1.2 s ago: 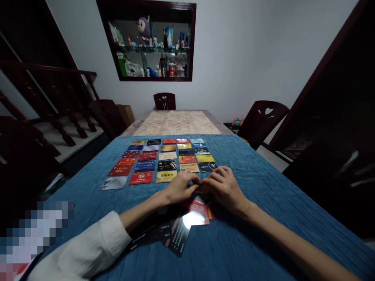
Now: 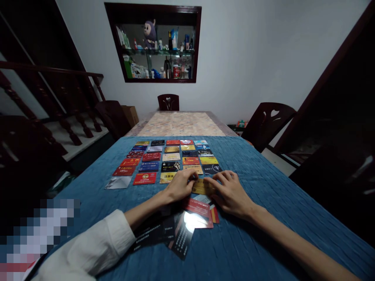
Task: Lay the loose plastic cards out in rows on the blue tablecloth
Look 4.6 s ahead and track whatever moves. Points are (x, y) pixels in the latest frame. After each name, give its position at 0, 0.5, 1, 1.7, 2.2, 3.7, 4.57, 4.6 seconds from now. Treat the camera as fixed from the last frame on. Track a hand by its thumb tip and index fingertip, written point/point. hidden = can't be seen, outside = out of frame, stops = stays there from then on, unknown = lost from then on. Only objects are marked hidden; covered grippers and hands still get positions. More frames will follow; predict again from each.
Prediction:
gold plastic card: (200, 187) (201, 184) (205, 183) (198, 174) (186, 161) (172, 149) stops
left hand: (192, 181)/(198, 180) (192, 180)/(198, 179) (197, 188)/(202, 179) (190, 177)/(195, 171) (178, 166)/(183, 159) (165, 154)/(168, 153) stops
right hand: (213, 192)/(204, 179) (211, 189)/(206, 177) (212, 189)/(209, 176) (207, 182)/(201, 168) (195, 167)/(191, 157) (179, 152)/(177, 150) (182, 151)/(178, 148) (183, 151)/(179, 148)

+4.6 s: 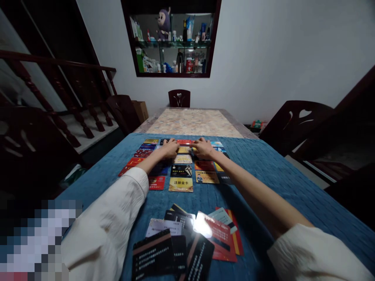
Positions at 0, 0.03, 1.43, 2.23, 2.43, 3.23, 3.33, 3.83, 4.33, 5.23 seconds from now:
black card with light lettering: (152, 254) (152, 254) (170, 237) (188, 227) (189, 225) (200, 206) (200, 204) (203, 199) (204, 198) (206, 194)
left hand: (173, 155)/(177, 153) (173, 155)/(177, 153) (180, 237)/(189, 199) (184, 236)/(180, 226) (184, 237)/(184, 222) (198, 217)/(203, 195) (197, 216)/(204, 191) (202, 216)/(206, 194) (202, 214)/(206, 194) (199, 211)/(204, 188)
right hand: (194, 152)/(189, 148) (195, 153)/(190, 149) (199, 265)/(194, 233) (193, 236)/(192, 219) (197, 237)/(194, 220) (203, 219)/(199, 199) (203, 221)/(199, 195) (202, 224)/(197, 189) (207, 213)/(202, 191) (217, 205)/(212, 189)

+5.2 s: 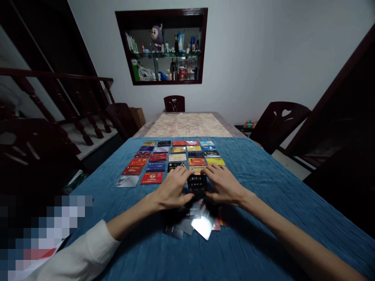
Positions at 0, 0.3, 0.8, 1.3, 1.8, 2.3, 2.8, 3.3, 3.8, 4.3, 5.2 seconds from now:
black card with light lettering: (197, 183) (196, 184) (196, 185) (193, 184) (188, 182) (182, 171) (171, 152) (164, 143) stops
left hand: (192, 195)/(195, 178) (190, 196)/(193, 180) (186, 193)/(191, 181) (185, 191)/(188, 181) (178, 189)/(186, 180) (175, 178)/(180, 169) (165, 159)/(169, 154) (159, 150)/(163, 145) (157, 147)/(160, 144) (157, 147)/(161, 145) unknown
right hand: (207, 191)/(203, 179) (207, 192)/(203, 179) (206, 193)/(201, 179) (206, 191)/(199, 178) (201, 189)/(194, 175) (193, 179)/(189, 167) (181, 160)/(179, 151) (173, 150)/(172, 145) (170, 147)/(169, 142) stops

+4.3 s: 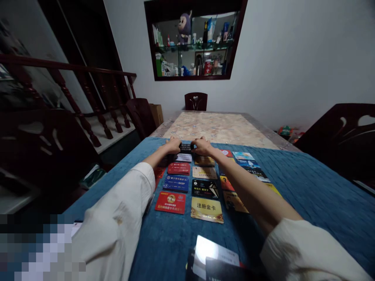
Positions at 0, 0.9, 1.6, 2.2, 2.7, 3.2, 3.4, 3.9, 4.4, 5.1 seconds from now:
black card with light lettering: (229, 271) (229, 271) (229, 271) (229, 271) (229, 271) (227, 272) (229, 273) (238, 265) (244, 262) outside
right hand: (192, 151)/(190, 146) (193, 152)/(190, 148) (200, 151)/(197, 148) (228, 185)/(225, 186) outside/(240, 252) outside/(247, 277) outside/(248, 275) (256, 276)/(251, 258) (267, 264)/(261, 261) (276, 263)/(254, 260)

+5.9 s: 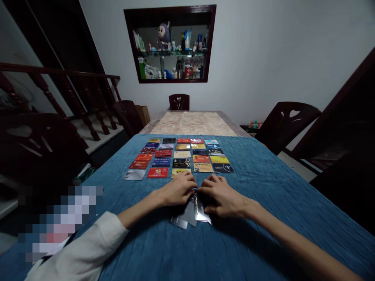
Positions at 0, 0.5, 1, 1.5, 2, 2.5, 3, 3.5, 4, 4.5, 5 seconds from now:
black card with light lettering: (201, 205) (204, 202) (202, 199) (203, 198) (202, 197) (203, 196) (201, 193) (199, 189) (196, 184) (187, 169) (181, 157)
left hand: (194, 191)/(197, 193) (194, 203)/(208, 193) (195, 203)/(203, 195) (196, 207)/(199, 193) (193, 206)/(193, 194) (194, 204)/(193, 194) (191, 201)/(195, 190) (189, 197)/(194, 185) (185, 192)/(190, 181) (178, 178)/(183, 168) (173, 164)/(176, 157)
right hand: (206, 211)/(198, 196) (209, 201)/(209, 194) (205, 217)/(209, 198) (212, 208)/(208, 193) (213, 207)/(208, 193) (213, 206)/(207, 191) (213, 202)/(208, 188) (211, 198)/(205, 186) (206, 194)/(201, 181) (197, 178)/(191, 167) (189, 165)/(185, 156)

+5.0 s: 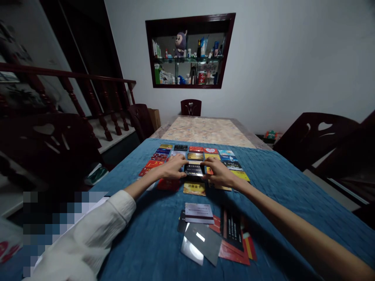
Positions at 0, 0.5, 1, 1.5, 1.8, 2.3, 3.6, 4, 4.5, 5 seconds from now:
black card with light lettering: (195, 169) (188, 157) (184, 149) (182, 145) (181, 144) (182, 144) (184, 147) stops
left hand: (186, 175)/(189, 167) (182, 164)/(183, 158) (177, 154)/(179, 152) (175, 150)/(178, 147) (173, 149)/(177, 147) (175, 151)/(178, 147) (177, 152)/(182, 150) (183, 162)/(188, 161) (195, 188)/(199, 188) (199, 212)/(198, 210)
right hand: (204, 177)/(198, 167) (197, 165)/(193, 156) (191, 156)/(189, 150) (189, 150)/(187, 146) (188, 149)/(185, 146) (188, 149)/(185, 146) (198, 152)/(195, 151) (207, 162)/(205, 163) (214, 183)/(211, 184) (209, 213)/(205, 203)

